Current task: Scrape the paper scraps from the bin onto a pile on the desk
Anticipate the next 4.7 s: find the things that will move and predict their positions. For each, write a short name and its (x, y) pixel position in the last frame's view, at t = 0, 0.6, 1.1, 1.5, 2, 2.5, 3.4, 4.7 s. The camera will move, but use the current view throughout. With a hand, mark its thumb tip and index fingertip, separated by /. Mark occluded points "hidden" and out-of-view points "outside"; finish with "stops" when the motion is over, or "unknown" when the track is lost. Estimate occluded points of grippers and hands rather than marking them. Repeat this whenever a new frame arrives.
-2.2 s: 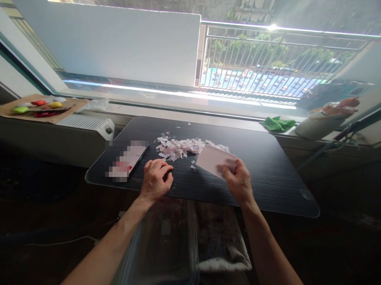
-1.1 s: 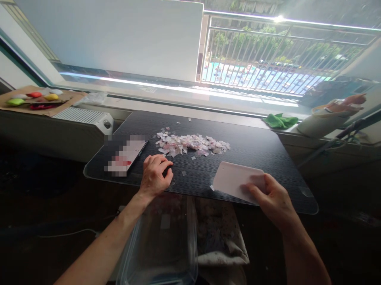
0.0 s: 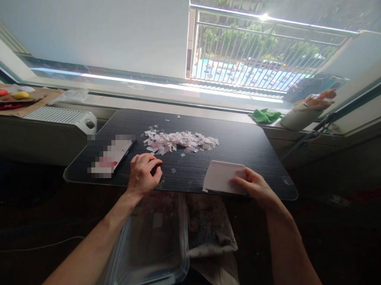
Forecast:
pale pink scraper card: (225, 177) (223, 168) (195, 163) (190, 169) (188, 174) (188, 175) (211, 149) (193, 155)
translucent scrap: (173, 170) (173, 170) (173, 170) (170, 179) (165, 185) hidden hidden hidden
left hand: (159, 167)/(162, 164) (160, 167)/(162, 164) (162, 170)/(164, 165) (160, 175)/(165, 173) (159, 173)/(163, 175) (160, 172)/(163, 175) (160, 172)/(164, 172) (156, 167)/(158, 170)
right hand: (234, 179)/(232, 173) (231, 170)/(232, 166) (204, 162)/(206, 158) (199, 171)/(201, 169) (196, 175)/(197, 171) (197, 178)/(198, 174) (215, 155)/(218, 152) (198, 160)/(199, 154)

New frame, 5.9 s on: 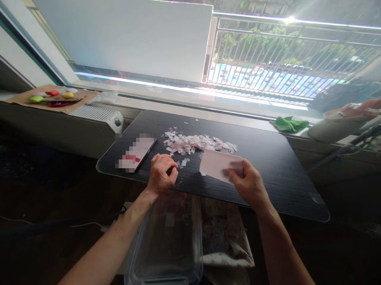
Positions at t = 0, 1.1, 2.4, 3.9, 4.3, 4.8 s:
pale pink scraper card: (221, 166) (230, 173) (198, 156) (193, 176) (196, 177) (205, 163)
white paper scrap: (203, 173) (211, 189) hidden hidden hidden hidden
left hand: (175, 168)/(177, 170) (175, 169)/(177, 170) (167, 163)/(170, 163) (165, 160)/(170, 162) (165, 160)/(170, 162) (169, 163)/(173, 163)
right hand: (230, 170)/(231, 167) (236, 174)/(236, 168) (205, 160)/(207, 156) (202, 177)/(204, 174) (205, 180)/(209, 178) (213, 166)/(215, 162)

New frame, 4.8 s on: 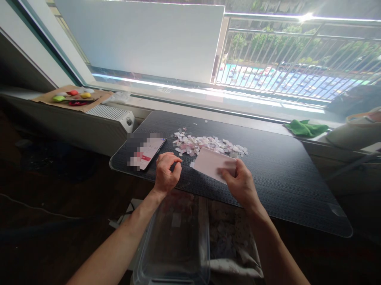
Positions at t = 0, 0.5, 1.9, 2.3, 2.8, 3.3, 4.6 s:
pale pink scraper card: (215, 165) (220, 166) (241, 178) (240, 183) (247, 176) (210, 162) (210, 178)
white paper scrap: (192, 165) (196, 170) (219, 191) (219, 197) hidden hidden hidden
left hand: (178, 163)/(182, 163) (188, 171)/(192, 168) (188, 172)/(191, 169) (188, 172)/(191, 169) (187, 171)/(190, 169) (179, 163)/(183, 164) (175, 160)/(182, 162)
right hand: (223, 169)/(225, 165) (225, 168)/(228, 164) (250, 179)/(252, 175) (249, 184)/(248, 179) (255, 179)/(256, 173) (219, 165)/(221, 161) (219, 181)/(222, 176)

